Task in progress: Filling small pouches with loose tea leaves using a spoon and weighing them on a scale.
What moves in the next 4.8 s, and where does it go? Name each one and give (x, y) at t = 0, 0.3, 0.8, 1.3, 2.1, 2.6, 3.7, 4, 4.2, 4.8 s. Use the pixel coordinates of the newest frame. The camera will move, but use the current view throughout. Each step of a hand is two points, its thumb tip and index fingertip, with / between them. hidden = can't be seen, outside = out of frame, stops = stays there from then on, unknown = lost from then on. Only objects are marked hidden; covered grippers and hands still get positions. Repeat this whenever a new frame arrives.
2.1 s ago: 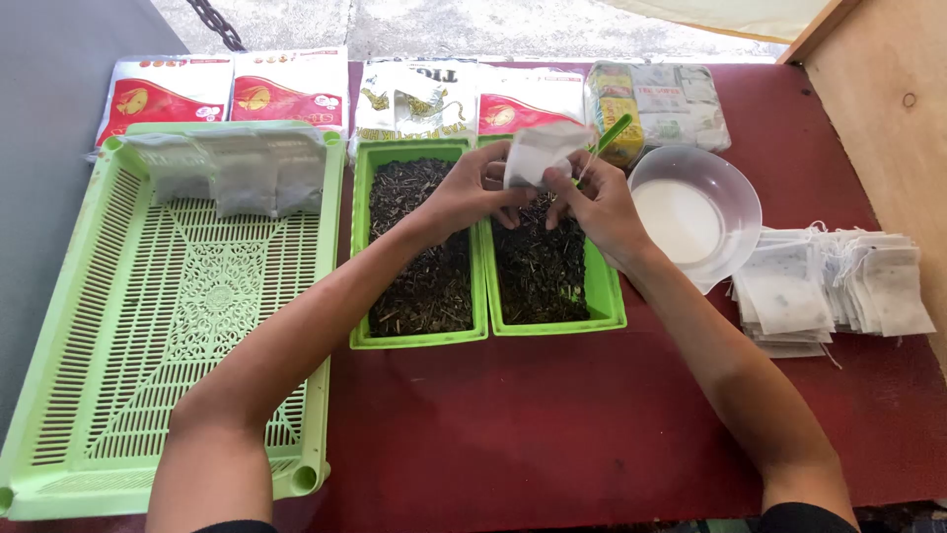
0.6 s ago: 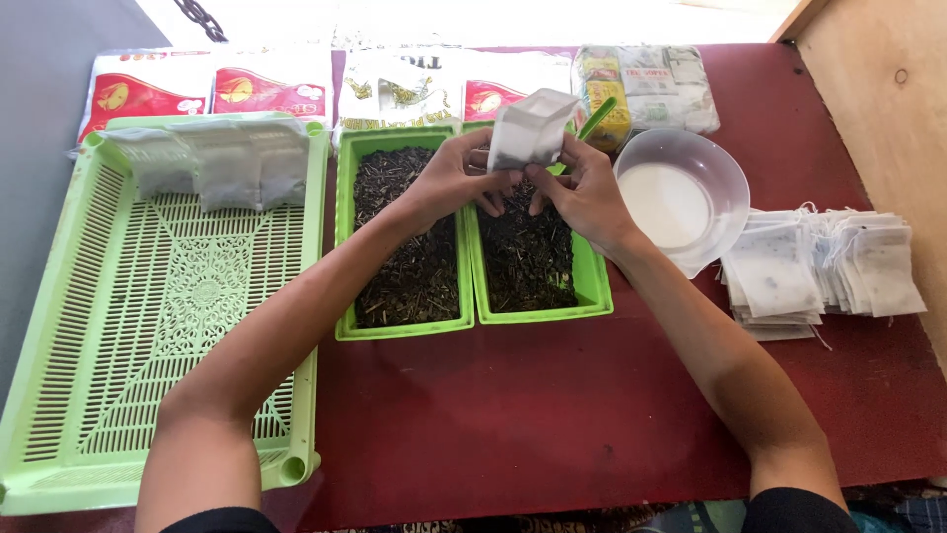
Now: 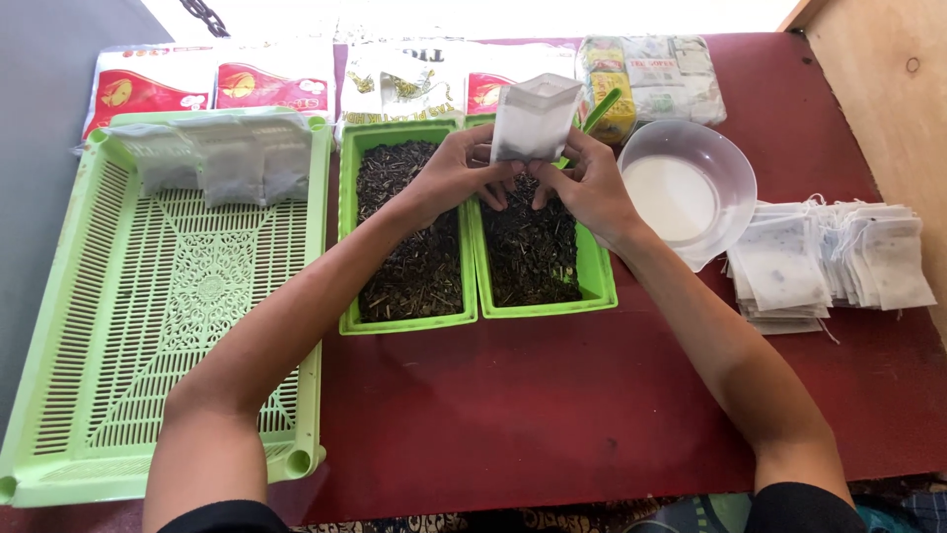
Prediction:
right hand: (532, 164)/(531, 130) (534, 165)/(529, 129) (534, 165)/(531, 131) (536, 162)/(531, 126) (538, 153)/(532, 128) (532, 164)/(530, 137) (534, 161)/(536, 145) (538, 150)/(532, 141) (538, 148)/(532, 136) (532, 150)/(534, 149)

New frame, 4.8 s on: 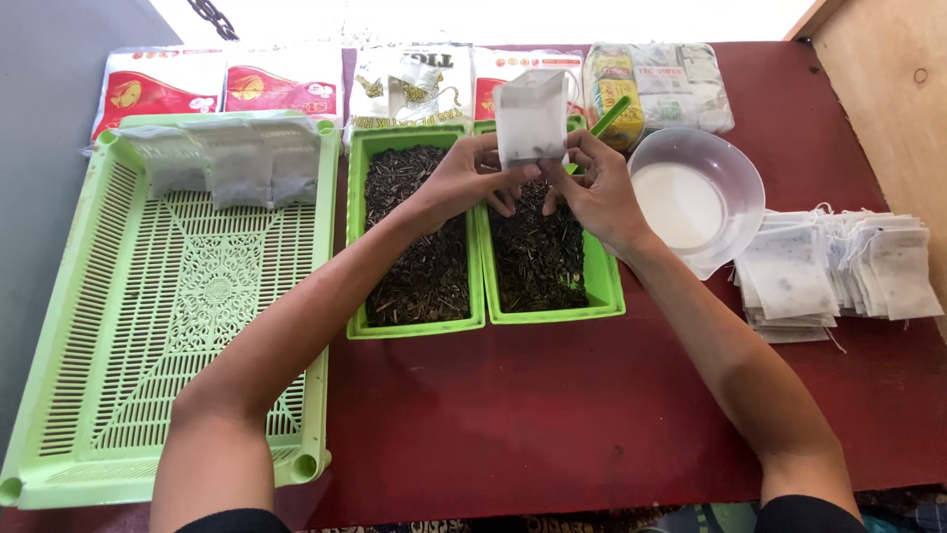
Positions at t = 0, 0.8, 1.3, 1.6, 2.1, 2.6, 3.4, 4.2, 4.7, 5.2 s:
small white drawstring tea pouch: (531, 120) (539, 119) (533, 123) (551, 145) (534, 145) (532, 133) (539, 135) (537, 127) stops
left hand: (537, 172)/(530, 163) (532, 166)/(530, 152) (527, 152)/(533, 147) (533, 157)/(538, 144) (527, 159)/(525, 153) (527, 149)/(531, 137) (524, 154)/(521, 147) (533, 174)/(525, 145) (532, 174)/(529, 142) (532, 167)/(533, 142)
right hand: (542, 156)/(544, 155) (547, 160)/(549, 145) (539, 162)/(546, 151) (550, 156)/(546, 144) (528, 179)/(541, 155) (543, 160)/(545, 153) (540, 173)/(540, 149) (540, 165)/(541, 143) (540, 173)/(547, 152) (551, 158)/(544, 153)

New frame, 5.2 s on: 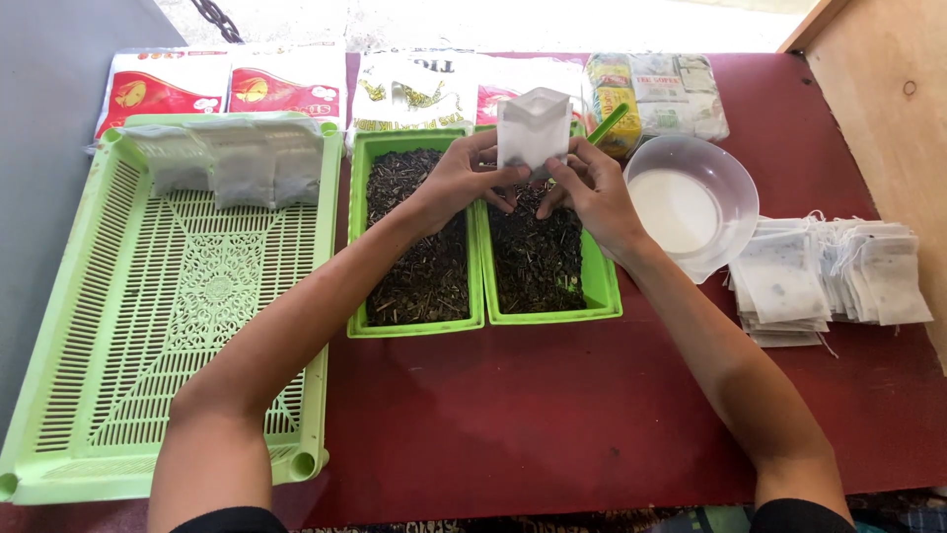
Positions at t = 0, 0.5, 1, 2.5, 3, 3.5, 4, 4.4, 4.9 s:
small white drawstring tea pouch: (533, 132) (534, 134) (540, 125) (538, 155) (539, 155) (551, 157) (522, 126) (524, 138) (520, 139)
green plastic spoon: (602, 129) (602, 129) (602, 129) (602, 129) (602, 129) (602, 129) (602, 129) (579, 153) (571, 172)
left hand: (532, 170)/(534, 146) (526, 148)/(528, 144) (533, 178)/(530, 149) (532, 162)/(529, 152) (523, 150)/(519, 133) (537, 130)/(540, 126) (502, 108)/(507, 99) stops
right hand: (550, 162)/(544, 157) (547, 161)/(554, 150) (543, 165)/(547, 147) (557, 154)/(556, 142) (568, 146)/(572, 151) (590, 136)/(585, 134) (595, 121)/(614, 92) (577, 149)/(581, 104) (573, 154)/(569, 126)

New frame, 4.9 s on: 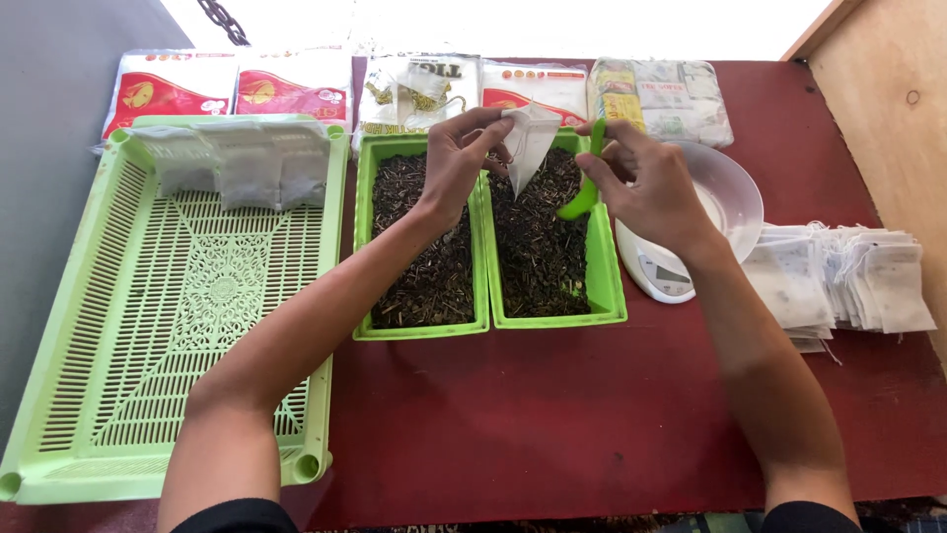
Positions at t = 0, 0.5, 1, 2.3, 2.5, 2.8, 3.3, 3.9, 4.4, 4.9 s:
small white drawstring tea pouch: (528, 144) (527, 143) (530, 143) (522, 138) (523, 137) (524, 138) (525, 145) (545, 169) (544, 168) (528, 145)
green plastic spoon: (589, 179) (573, 226) hidden (567, 178) (574, 171) (584, 162) (605, 137) (624, 101) (597, 110) (604, 178)
left hand: (511, 119)/(515, 108) (511, 118)/(517, 107) (513, 121)/(520, 110) (504, 116)/(511, 104) (504, 116)/(511, 107) (506, 117)/(512, 107) (512, 124)/(513, 118) (531, 142)/(533, 132) (528, 142)/(532, 130) (515, 120)/(511, 103)
right hand: (581, 159)/(577, 131) (558, 195)/(564, 156) (563, 175)/(544, 136) (586, 149)/(583, 131) (594, 155)/(586, 137) (604, 147)/(596, 139) (644, 111)/(652, 108) (671, 99)/(679, 90) (642, 128)/(643, 115) (613, 149)/(621, 141)

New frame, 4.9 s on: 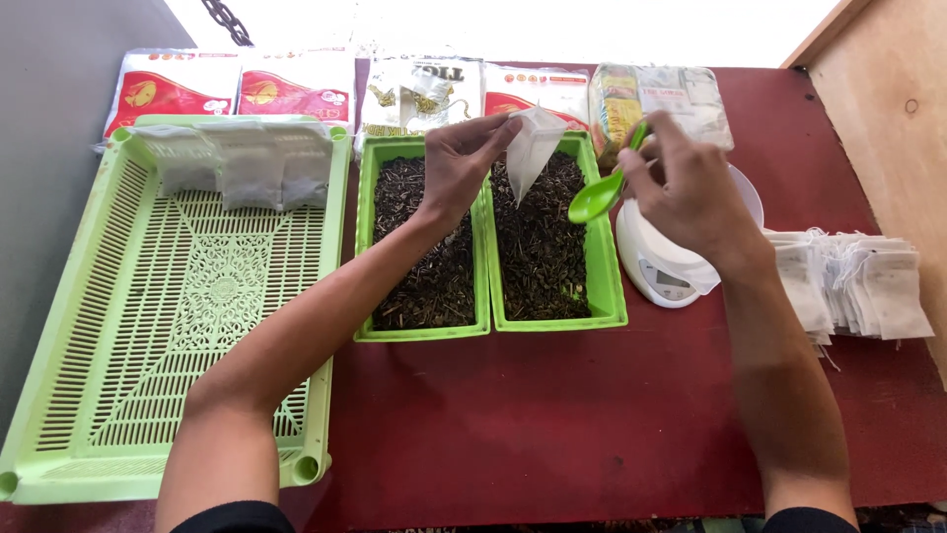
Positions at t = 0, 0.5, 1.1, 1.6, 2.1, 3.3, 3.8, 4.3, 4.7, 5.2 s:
small white drawstring tea pouch: (531, 150) (534, 154) (538, 157) (542, 168) (542, 168) (534, 154) (533, 154) (535, 155) (539, 159) (541, 163)
green plastic spoon: (611, 184) (590, 191) (609, 176) (641, 115) (608, 120) (591, 163) (592, 165) (606, 153) (641, 103) (611, 112)
left hand: (519, 125)/(515, 108) (524, 129)/(522, 112) (523, 132)/(524, 116) (532, 151)/(533, 136) (532, 148)/(535, 135) (517, 127)/(521, 115) (516, 128)/(521, 116) (520, 134)/(521, 121) (523, 140)/(526, 127) (526, 141)/(529, 128)
right hand: (616, 155)/(623, 147) (607, 161)/(602, 161) (643, 133)/(631, 131) (683, 97)/(689, 89) (638, 138)/(642, 118) (601, 150)/(602, 141) (605, 144)/(603, 137) (627, 132)/(631, 128) (683, 93)/(685, 86) (643, 132)/(650, 116)

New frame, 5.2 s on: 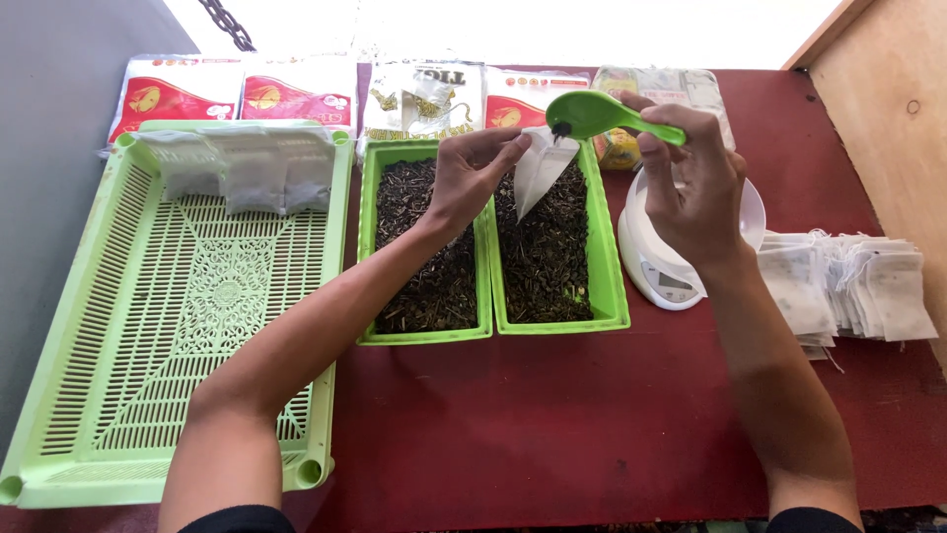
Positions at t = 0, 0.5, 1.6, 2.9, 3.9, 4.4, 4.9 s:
green plastic spoon: (611, 116) (607, 141) (593, 167) (635, 114) (611, 177) (598, 192) (597, 191)
left hand: (527, 145)/(530, 131) (517, 129)/(521, 110) (519, 128)/(522, 113) (527, 148)/(531, 136) (524, 128)/(524, 115) stops
right hand: (644, 135)/(650, 119) (622, 136)/(624, 122) (602, 153)/(600, 142) (667, 102)/(674, 97) (622, 158)/(632, 143) (609, 167)/(615, 162) (609, 168)/(609, 164)

